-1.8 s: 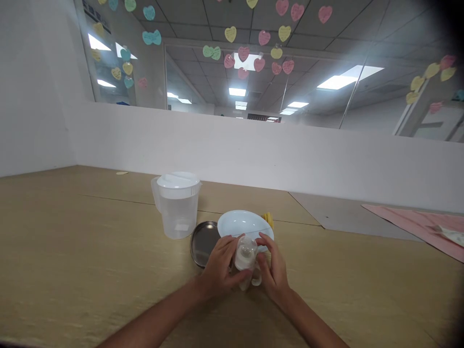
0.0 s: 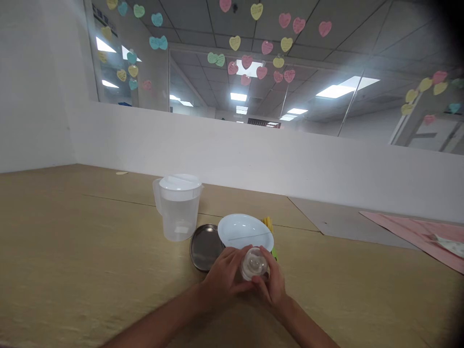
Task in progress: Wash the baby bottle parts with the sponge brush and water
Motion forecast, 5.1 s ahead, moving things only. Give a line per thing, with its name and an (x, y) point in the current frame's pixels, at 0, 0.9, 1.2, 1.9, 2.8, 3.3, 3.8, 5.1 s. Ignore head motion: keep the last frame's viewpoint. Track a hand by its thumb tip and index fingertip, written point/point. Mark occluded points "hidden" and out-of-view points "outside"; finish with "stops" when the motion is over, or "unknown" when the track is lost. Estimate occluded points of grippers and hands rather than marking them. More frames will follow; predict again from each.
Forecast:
clear dome bottle cap: (254, 263) (266, 237) (256, 240) hidden hidden hidden hidden hidden
white bottle collar ring: (251, 270) (250, 262) (250, 263) (250, 262) (250, 262) (250, 262) (249, 261) (249, 258)
left hand: (256, 284)/(254, 249) (255, 278)/(250, 250) (255, 279)/(251, 250) (255, 279)/(250, 250) (254, 290)/(249, 242) (254, 291)/(249, 242) (254, 289)/(245, 238) (250, 287)/(246, 240)
right hand: (257, 276)/(260, 250) (265, 247)/(268, 230) (257, 250)/(252, 234) (260, 248)/(252, 244) (248, 269)/(250, 252) (248, 270)/(248, 252) (262, 244)/(258, 234) (251, 265)/(249, 244)

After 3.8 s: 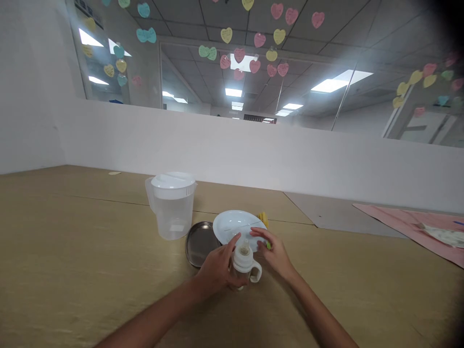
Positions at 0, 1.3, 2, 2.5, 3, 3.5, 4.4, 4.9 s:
white bottle collar ring: (244, 256) (243, 253) (282, 219) (275, 223) (256, 234) (263, 230) (261, 235) (258, 238)
clear bottle nipple with straw: (245, 246) (244, 242) (290, 219) (284, 222) (260, 230) (267, 231) (263, 233) hidden
left hand: (248, 283)/(240, 234) (246, 281)/(240, 235) (249, 283)/(241, 235) (250, 284)/(243, 237) (250, 282)/(244, 238) (250, 284)/(244, 237) (237, 262)/(231, 228) (189, 213)/(151, 204)
right hand: (257, 239)/(253, 230) (245, 260)/(243, 240) (282, 223)/(278, 216) (277, 225)/(280, 223) (255, 240)/(258, 229) (260, 236)/(271, 237) (258, 238)/(261, 221) (257, 239)/(260, 226)

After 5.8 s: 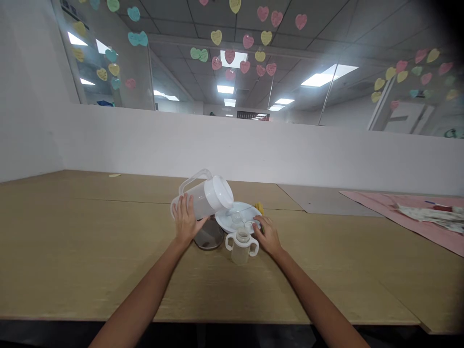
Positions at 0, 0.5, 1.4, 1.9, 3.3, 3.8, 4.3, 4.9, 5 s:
clear plastic pitcher with white lid: (204, 198) (205, 199) (205, 202) (210, 200) (183, 193) (181, 197) (178, 200) stops
yellow sponge brush with green handle: (260, 208) (260, 208) (260, 208) (260, 208) (260, 208) (259, 208) (273, 196) (268, 195) (267, 195)
left hand: (209, 215)/(191, 196) (208, 216)/(194, 196) (209, 217)/(199, 198) (212, 218)/(196, 196) (196, 207)/(164, 198) unknown
right hand: (255, 224)/(253, 220) (255, 224)/(253, 219) (254, 224)/(252, 222) (254, 224)/(251, 223) (266, 217)/(265, 213) (262, 227)/(263, 227) (275, 221)/(273, 219) (273, 219)/(271, 217) (273, 218)/(271, 216)

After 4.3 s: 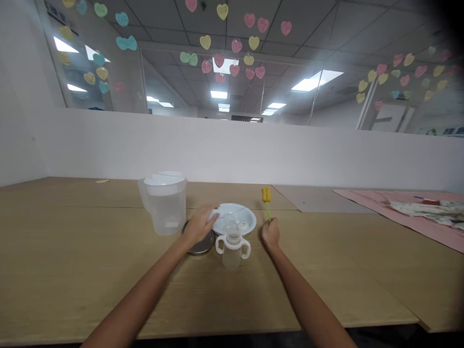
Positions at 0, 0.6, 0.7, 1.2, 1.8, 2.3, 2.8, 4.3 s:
clear bottle nipple with straw: hidden (223, 226) (223, 223) (208, 212) (206, 205) (206, 202) (204, 200) (201, 217)
yellow sponge brush with green handle: (266, 196) (262, 195) (260, 195) (229, 203) (223, 210) (220, 219) (224, 204) (238, 201)
left hand: (216, 215)/(220, 208) (230, 226)/(228, 226) (229, 226)/(228, 221) (218, 216)/(210, 203) (210, 208)/(202, 200) (208, 206)/(205, 200) (207, 205)/(203, 200) (201, 216)/(202, 212)
right hand: (269, 221)/(268, 220) (267, 219)/(265, 218) (266, 218)/(265, 217) (250, 215)/(256, 228) (246, 219)/(250, 225) (243, 224)/(252, 231) (249, 217)/(255, 225) (259, 210)/(261, 215)

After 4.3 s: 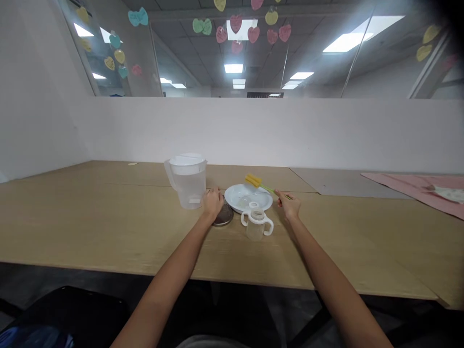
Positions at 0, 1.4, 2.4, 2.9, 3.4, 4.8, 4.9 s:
clear bottle nipple with straw: (220, 194) hidden (211, 214) stops
yellow sponge brush with green handle: (254, 181) (255, 191) (253, 193) (255, 188) (251, 190) (252, 195) (252, 195)
left hand: (219, 193)/(220, 191) (242, 202)/(244, 203) (245, 206)/(246, 199) (245, 204)/(246, 191) (239, 195)/(240, 186) (243, 198)/(245, 187) (243, 198)/(246, 188)
right hand: (275, 189)/(277, 195) (279, 188)/(280, 191) (290, 185)/(281, 193) (291, 186)/(283, 191) (285, 186)/(280, 192) stops

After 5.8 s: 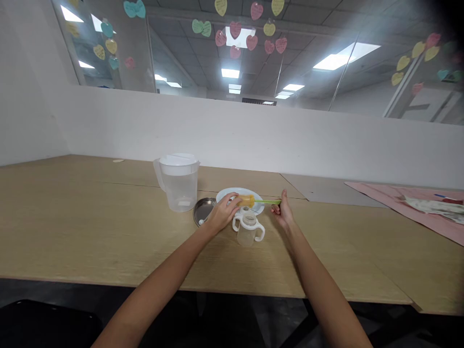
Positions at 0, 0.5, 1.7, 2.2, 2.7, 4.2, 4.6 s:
clear dome bottle cap: (237, 201) (207, 194) (206, 205) stops
white bottle collar ring: (245, 210) (245, 210) hidden (230, 201) (231, 198) stops
yellow sponge brush with green handle: (247, 201) (250, 195) (259, 207) (254, 198) (250, 193) stops
left hand: (238, 208)/(243, 201) (212, 198)/(210, 187) (232, 205)/(235, 206) (229, 202)/(232, 201) (234, 200)/(237, 192) stops
right hand: (285, 189)/(280, 202) (291, 190)/(284, 201) (284, 191)/(283, 207) (288, 192)/(284, 205) (295, 189)/(285, 203) (285, 188)/(281, 199) (285, 189)/(282, 199)

